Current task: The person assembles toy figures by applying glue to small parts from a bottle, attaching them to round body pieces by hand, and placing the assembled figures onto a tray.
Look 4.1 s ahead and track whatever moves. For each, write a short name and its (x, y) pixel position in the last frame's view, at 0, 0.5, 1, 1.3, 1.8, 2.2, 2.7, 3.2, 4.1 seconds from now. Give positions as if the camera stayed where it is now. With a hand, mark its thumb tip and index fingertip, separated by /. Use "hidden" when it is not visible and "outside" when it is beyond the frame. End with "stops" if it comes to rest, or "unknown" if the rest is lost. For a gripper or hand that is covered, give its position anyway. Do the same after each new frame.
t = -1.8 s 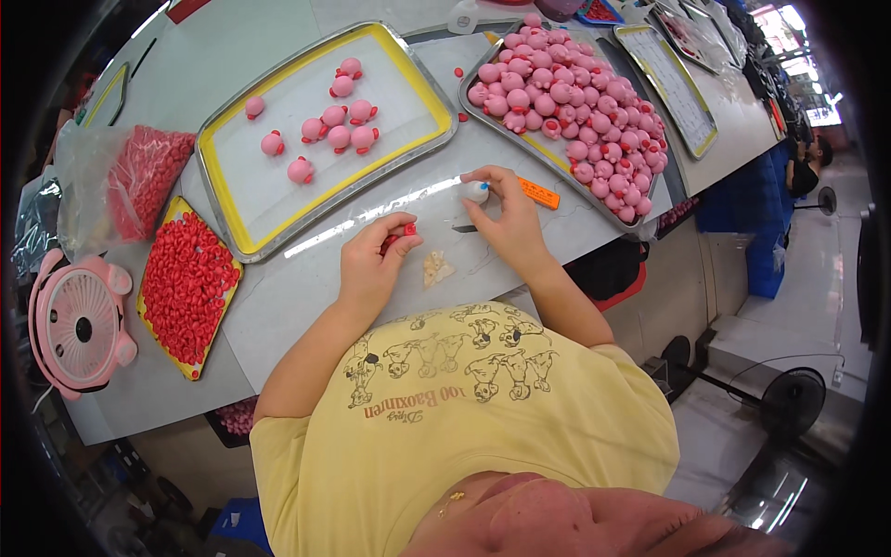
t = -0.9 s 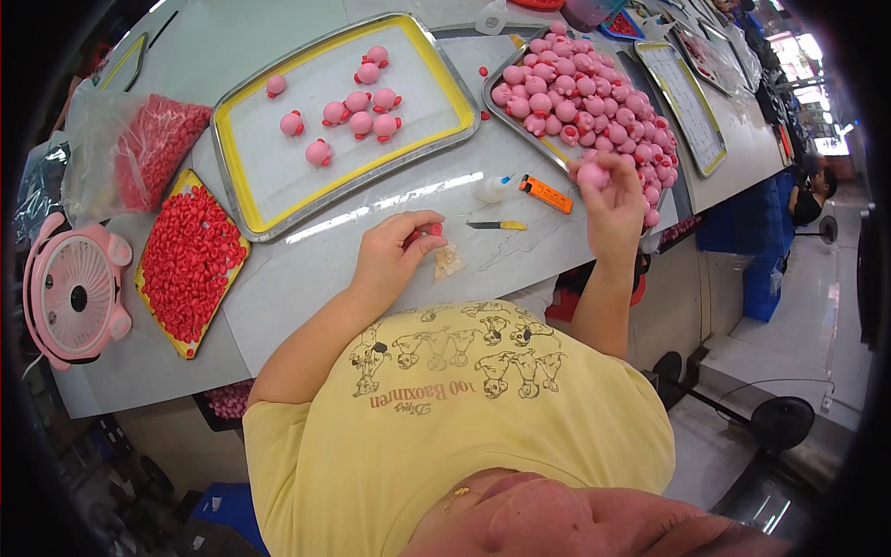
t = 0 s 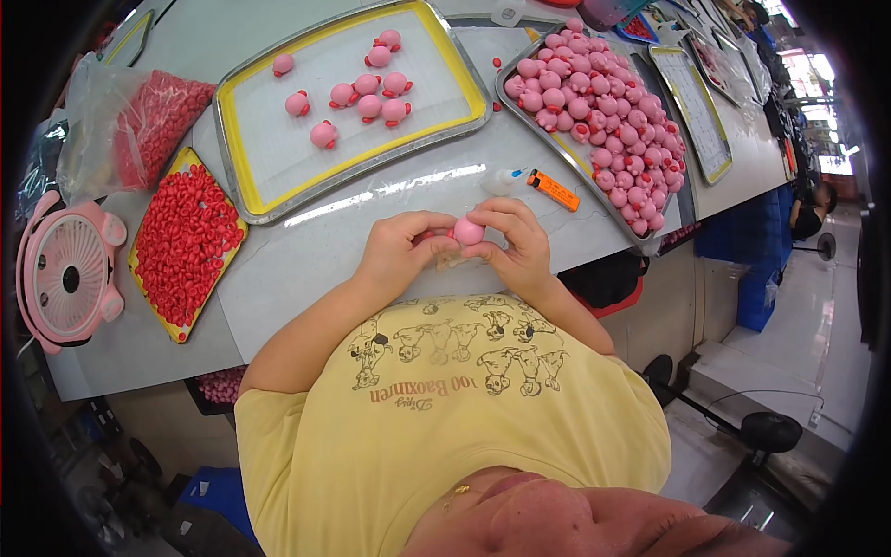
round pink toy body: (468, 231) (467, 239) (470, 233) (478, 226) (475, 226) (470, 241) (472, 236) (477, 218) (584, 227)
left hand: (452, 246)/(453, 222) (454, 253)/(442, 237) (451, 248)/(446, 211) (461, 242)/(458, 214) (458, 242)/(455, 219) (453, 248)/(447, 228) (452, 241)/(455, 221) (456, 237)/(457, 214) (598, 223)/(584, 211)
right hand: (463, 256)/(474, 215) (458, 265)/(472, 226) (463, 259)/(474, 222) (473, 245)/(487, 216) (473, 247)/(484, 215) (470, 260)/(472, 226) (473, 253)/(475, 223) (473, 238)/(484, 210) (588, 239)/(587, 209)

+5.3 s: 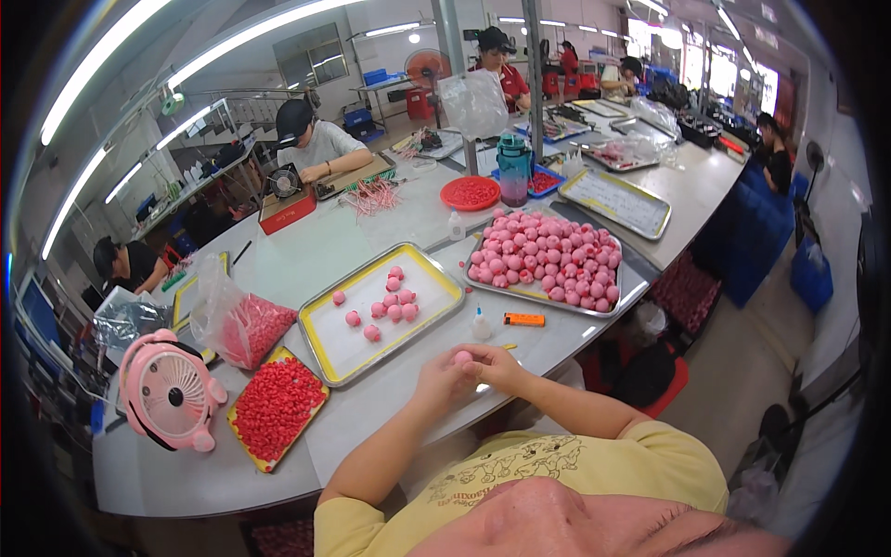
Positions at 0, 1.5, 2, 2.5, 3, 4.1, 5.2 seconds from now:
white glue bottle with blue nozzle: (482, 327) (482, 327) (482, 327) (482, 327) (482, 327) (501, 344) (507, 355)
round pink toy body: (464, 361) (464, 373) (467, 357) (468, 363) (397, 329) (399, 320) (399, 320)
left hand: (470, 360)/(475, 353) (457, 352)/(464, 357) (451, 353)/(449, 342) (440, 351)/(436, 340) (388, 324)/(395, 327) (418, 353)/(429, 356) (430, 331)/(435, 330)
right hand: (464, 369)/(451, 355) (456, 369)/(449, 354) (460, 355)/(457, 336) (447, 350)/(444, 332) (449, 343)/(445, 331) (446, 345)/(448, 331) (464, 325)/(469, 320)

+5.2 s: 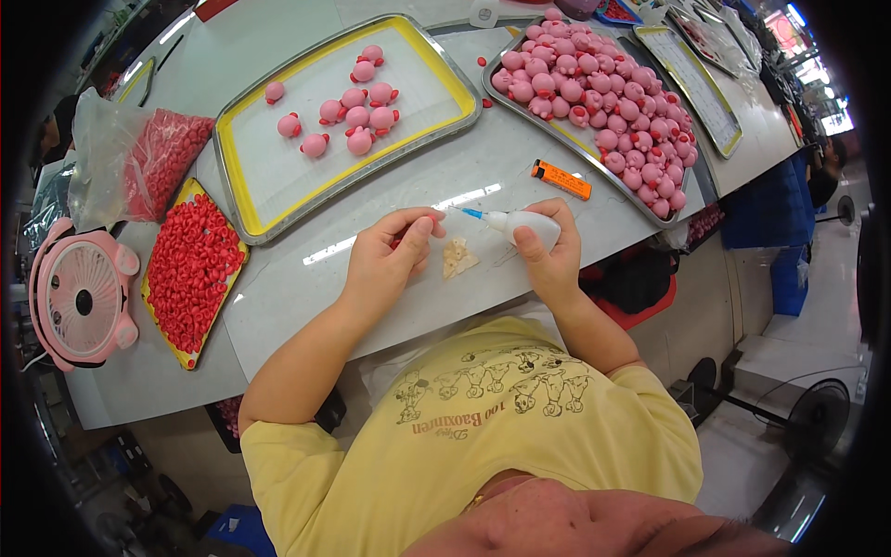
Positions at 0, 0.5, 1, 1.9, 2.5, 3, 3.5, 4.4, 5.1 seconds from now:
white glue bottle with blue nozzle: (528, 228) (525, 232) (521, 234) (521, 235) (524, 225) (580, 207) (591, 214) (543, 227) (537, 236)
small red toy part: hidden (426, 218) (418, 214) (430, 221) (437, 196) (506, 184) hidden hidden hidden
handful of small red parts: hidden hidden hidden (402, 233) hidden hidden hidden (414, 254) hidden
left hand: (428, 223)/(439, 215) (425, 223)/(434, 212) (414, 215)/(426, 209) (427, 222)/(428, 216) (408, 216)/(414, 207) (516, 198)/(495, 177) (502, 221)/(499, 210) (416, 206)/(434, 215) (449, 239)/(454, 224)
right hand: (515, 231)/(524, 216) (512, 231)/(519, 219) (506, 232)/(517, 219) (501, 233)/(515, 217) (511, 222)/(520, 210) (625, 201)/(612, 197) (651, 211)/(631, 207) (555, 226)/(547, 219) (533, 241)/(535, 226)

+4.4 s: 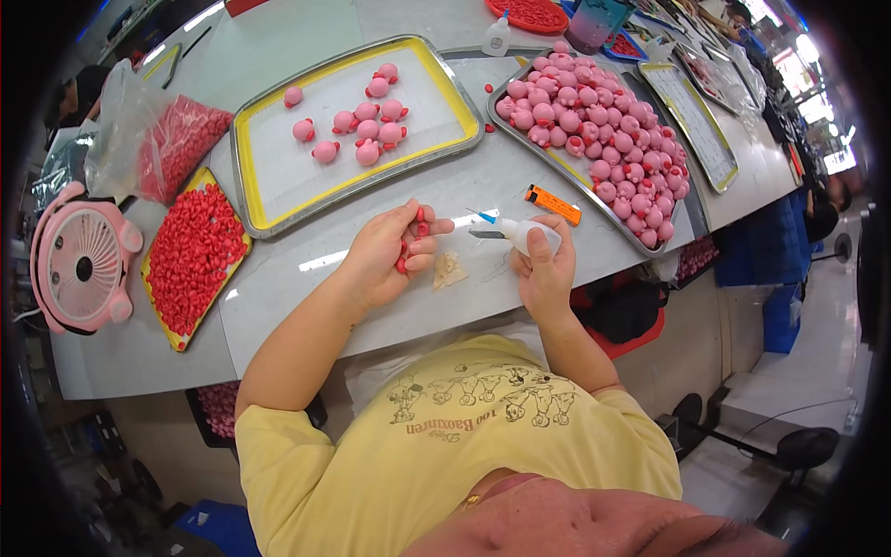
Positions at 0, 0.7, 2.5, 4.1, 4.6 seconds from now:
white glue bottle with blue nozzle: (530, 237) (524, 243) (523, 256) (495, 205) (495, 205)
round pink toy body: hidden hidden hidden (586, 195) (479, 253)
small red toy part: hidden hidden (444, 234) (462, 247) (462, 254)
handful of small red parts: (409, 245) hidden hidden (439, 247) hidden
left hand: (417, 202)/(431, 212) (443, 234)/(448, 223) (456, 246)/(440, 227) (471, 266)/(456, 243) (469, 272)/(457, 247)
right hand: (539, 229)/(533, 225) (518, 241)/(522, 230) (504, 248)/(519, 235) (579, 202)/(590, 180) (483, 267)/(484, 238)

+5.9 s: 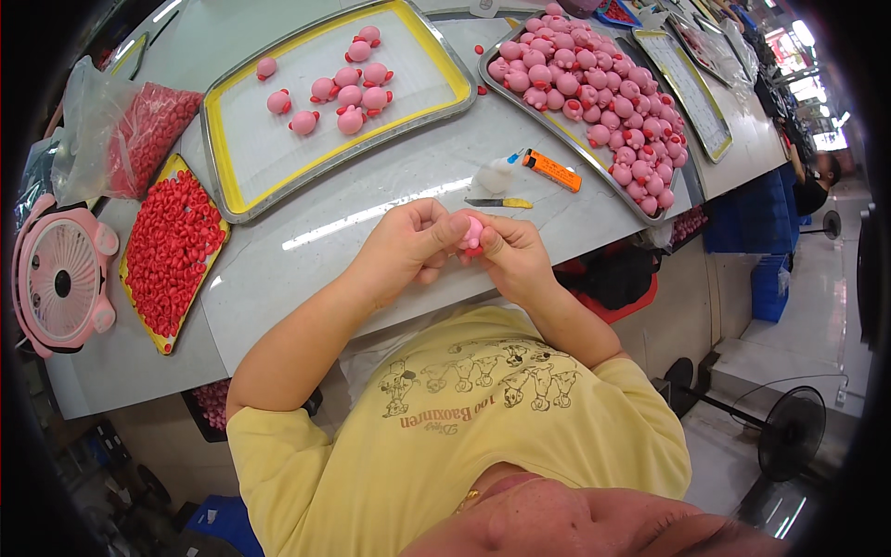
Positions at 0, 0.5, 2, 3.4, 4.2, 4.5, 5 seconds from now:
white glue bottle with blue nozzle: (494, 175) (494, 175) (510, 193) (527, 211) (525, 231) stops
round pink toy body: (471, 234) (483, 226) (316, 141) stops
small red toy part: hidden (466, 229) (305, 149) stops
left hand: (463, 213)/(449, 236) (472, 244)/(464, 216) (423, 194)/(447, 211) (435, 201)/(443, 195) (448, 219)/(440, 204) stops
right hand: (481, 229)/(451, 216) (487, 241)/(488, 216) (493, 210)/(500, 173) (535, 211)/(533, 197) (505, 233)/(530, 211) (503, 232)/(526, 212) (514, 227)/(531, 208)

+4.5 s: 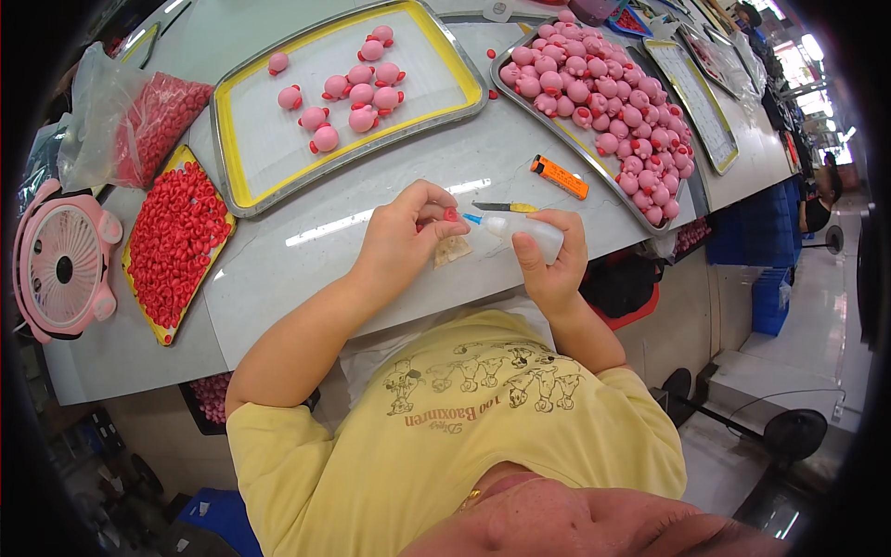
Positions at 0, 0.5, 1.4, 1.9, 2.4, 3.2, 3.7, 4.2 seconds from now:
white glue bottle with blue nozzle: (530, 235) (537, 234) (546, 229) (576, 209) (534, 170) (518, 174) stops
round pink toy body: hidden hidden hidden hidden hidden (607, 170) (523, 220) (500, 237)
small red toy part: (451, 214) (452, 216) (465, 213) (488, 198) (496, 206) (487, 216) (488, 225) (483, 233)
handful of small red parts: hidden hidden hidden hidden (467, 213) (459, 223) (454, 230) hidden
left hand: (457, 223)/(448, 208) (457, 225)/(446, 210) (471, 222)/(460, 208) (495, 207)/(486, 193) (500, 214)/(493, 197) (492, 227)/(487, 207) (491, 238)/(489, 217) (486, 244)/(481, 226)
right hand: (512, 235)/(536, 216) (524, 230)/(541, 212) (537, 224)/(552, 208) (580, 200)/(592, 187) (553, 172)/(565, 147) (604, 184)/(614, 158) (525, 239)/(536, 201) (507, 247)/(507, 225)

